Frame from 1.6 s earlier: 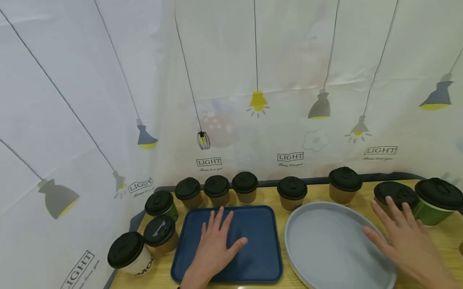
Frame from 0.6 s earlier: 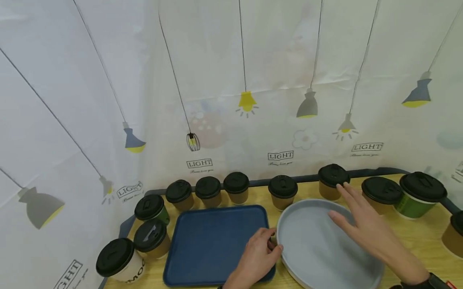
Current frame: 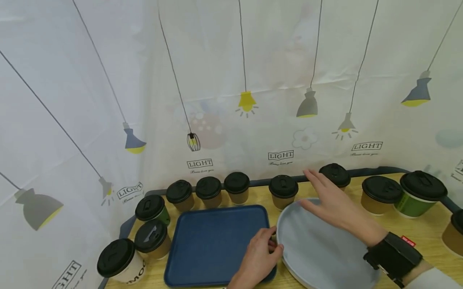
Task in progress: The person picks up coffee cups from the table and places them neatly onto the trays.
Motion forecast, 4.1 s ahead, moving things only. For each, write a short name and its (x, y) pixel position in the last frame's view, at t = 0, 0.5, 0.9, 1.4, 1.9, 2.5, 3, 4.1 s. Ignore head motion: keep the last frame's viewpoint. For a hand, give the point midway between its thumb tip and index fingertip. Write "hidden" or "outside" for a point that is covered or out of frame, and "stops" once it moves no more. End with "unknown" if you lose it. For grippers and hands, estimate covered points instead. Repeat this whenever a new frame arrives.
brown paper cup with black lid: (284, 192) (284, 192) (279, 191) (282, 186) (296, 192) (299, 209) stops
right hand: (298, 183) (279, 180) (272, 182) (276, 177) (290, 183) (291, 200) (290, 200) (364, 184)

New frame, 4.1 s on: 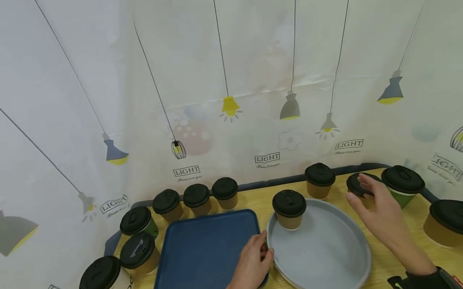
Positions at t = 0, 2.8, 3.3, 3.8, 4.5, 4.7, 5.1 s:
brown paper cup with black lid: (445, 223) hidden hidden hidden (338, 207) (324, 205) (313, 207)
left hand: (270, 235) (268, 226) stops

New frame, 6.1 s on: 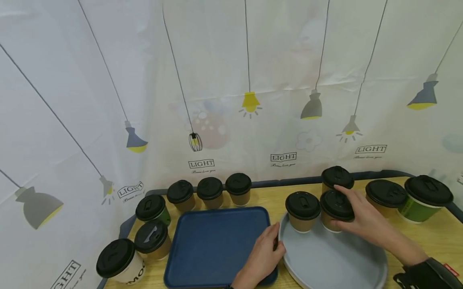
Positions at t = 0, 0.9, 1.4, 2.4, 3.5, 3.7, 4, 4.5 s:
brown paper cup with black lid: (336, 210) (316, 207) stops
left hand: (280, 226) (280, 213) (281, 220) (276, 233) (280, 229) stops
right hand: (327, 202) (365, 204) (379, 203) (386, 205) (347, 178) (336, 171) (329, 169) (325, 171)

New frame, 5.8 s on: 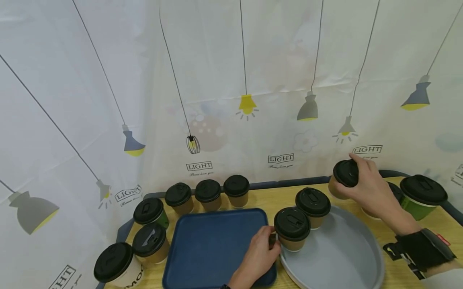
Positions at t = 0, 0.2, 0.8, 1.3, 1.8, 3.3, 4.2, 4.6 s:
brown paper cup with black lid: (344, 179) (348, 181) (352, 191) (346, 211) (344, 212) (331, 206) stops
left hand: (279, 230) (279, 230) (279, 231) (279, 231) (278, 231) (278, 231) (272, 238) (274, 219)
right hand: (337, 167) (341, 170) (345, 181) (337, 200) (334, 202) (366, 193) (382, 190) (390, 187)

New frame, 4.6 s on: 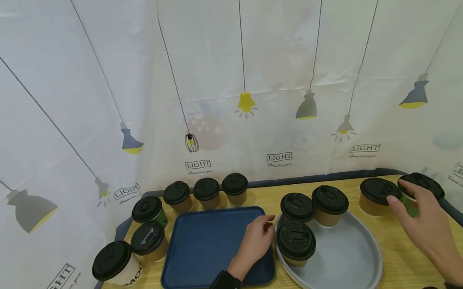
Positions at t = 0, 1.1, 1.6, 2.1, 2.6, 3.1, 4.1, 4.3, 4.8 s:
brown paper cup with black lid: (378, 197) (374, 196) (364, 192) (359, 191) (364, 187) (375, 190) (360, 220) (355, 223) (353, 226)
right hand: (388, 186) (367, 181) (361, 183) (352, 179) (357, 179) (368, 180) (354, 213) (350, 217) (348, 220)

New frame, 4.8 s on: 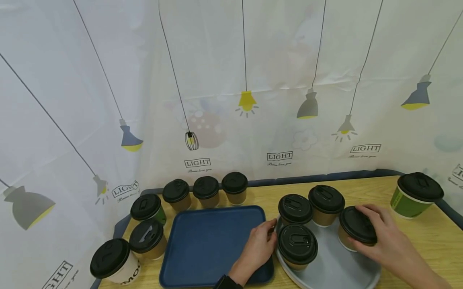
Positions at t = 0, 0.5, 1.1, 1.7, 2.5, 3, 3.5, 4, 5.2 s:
brown paper cup with black lid: (356, 228) (358, 228) (331, 209) stops
green paper cup with black lid: (416, 195) (416, 195) (416, 195) (416, 195) (416, 195) (416, 195) (408, 194) (407, 193) (369, 226)
left hand: (276, 221) (276, 221) (273, 231) (277, 216) (275, 219) stops
right hand: (347, 220) (350, 217) (382, 201) (389, 195) (415, 182) (408, 173) (408, 178) (407, 175) (363, 210)

